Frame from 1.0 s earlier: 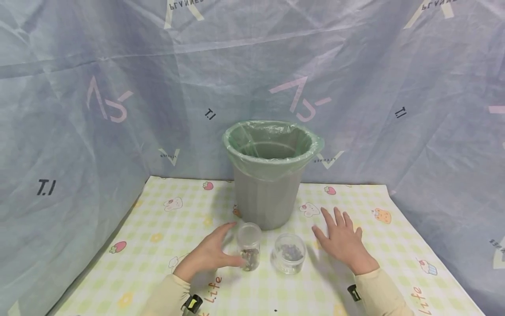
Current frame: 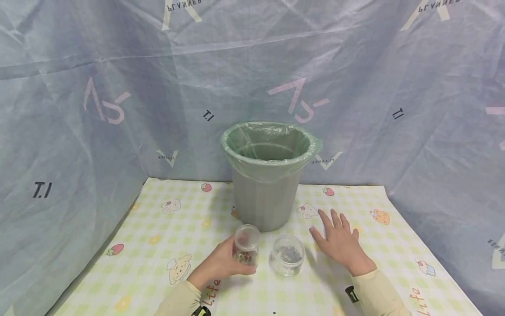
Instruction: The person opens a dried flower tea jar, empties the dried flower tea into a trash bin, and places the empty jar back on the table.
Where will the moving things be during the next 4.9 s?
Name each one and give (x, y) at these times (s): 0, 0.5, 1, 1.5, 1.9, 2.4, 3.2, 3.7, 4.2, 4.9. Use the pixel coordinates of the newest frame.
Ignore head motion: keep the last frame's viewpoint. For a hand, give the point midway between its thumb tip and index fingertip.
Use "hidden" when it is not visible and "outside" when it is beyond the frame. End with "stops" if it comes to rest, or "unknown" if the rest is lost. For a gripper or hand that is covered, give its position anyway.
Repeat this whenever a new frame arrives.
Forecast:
clear jar of dried flower tea: (246, 250) (246, 249) (247, 248) (246, 237) (247, 228) (253, 221) (261, 214) (266, 213) (273, 219) (273, 220)
clear round jar lid: (247, 235) (247, 236) (250, 236) (252, 225) (255, 220) (265, 213) (279, 207) (284, 205) (294, 212) (293, 212)
left hand: (253, 249) (254, 253) (255, 253) (254, 245) (252, 237) (254, 229) (261, 224) (265, 223) (267, 226) (268, 229)
right hand: (316, 219) (316, 219) (315, 217) (312, 212) (309, 206) (306, 203) (291, 197) (285, 198) (286, 205) (285, 206)

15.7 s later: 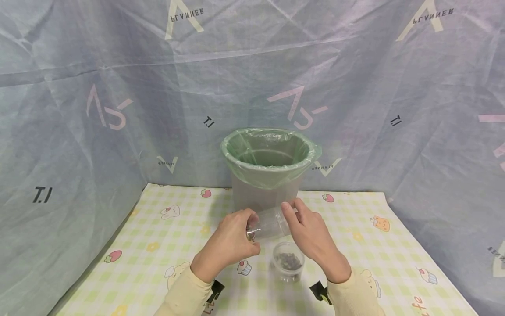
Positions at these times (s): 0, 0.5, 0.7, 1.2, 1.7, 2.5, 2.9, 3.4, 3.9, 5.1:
right hand: (284, 210) (284, 213) (283, 212) (282, 213) (280, 213) (278, 214) (277, 214) (278, 217) (280, 218) (283, 226)

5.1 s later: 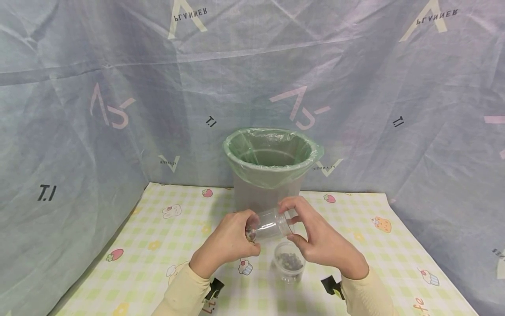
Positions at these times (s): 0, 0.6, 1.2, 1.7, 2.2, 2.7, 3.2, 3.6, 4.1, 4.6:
right hand: (286, 226) (289, 228) (291, 231) (285, 222) (281, 208) stops

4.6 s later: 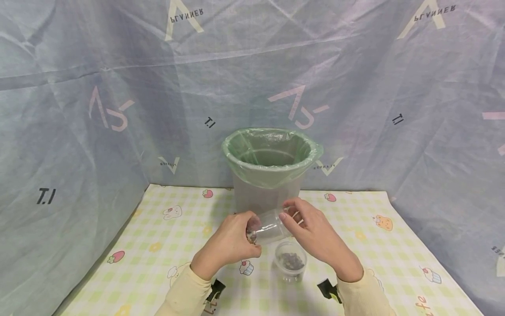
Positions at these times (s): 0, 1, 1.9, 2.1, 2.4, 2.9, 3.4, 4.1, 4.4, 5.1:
clear jar of dried flower tea: (267, 226) (266, 225) (266, 225) (265, 224) (266, 225) (265, 225) (264, 225) (253, 217) (243, 212) (222, 206)
clear round jar lid: (288, 220) (286, 219) (285, 219) (285, 219) (285, 220) (284, 220) (283, 221) (285, 220) (282, 222) (263, 239)
left hand: (259, 238) (258, 238) (258, 238) (257, 238) (257, 238) (257, 238) (256, 238) (247, 230) (239, 225) (222, 220)
right hand: (282, 210) (280, 213) (280, 216) (280, 217) (282, 218) (283, 221) (286, 223) (287, 221) (284, 223) (259, 242)

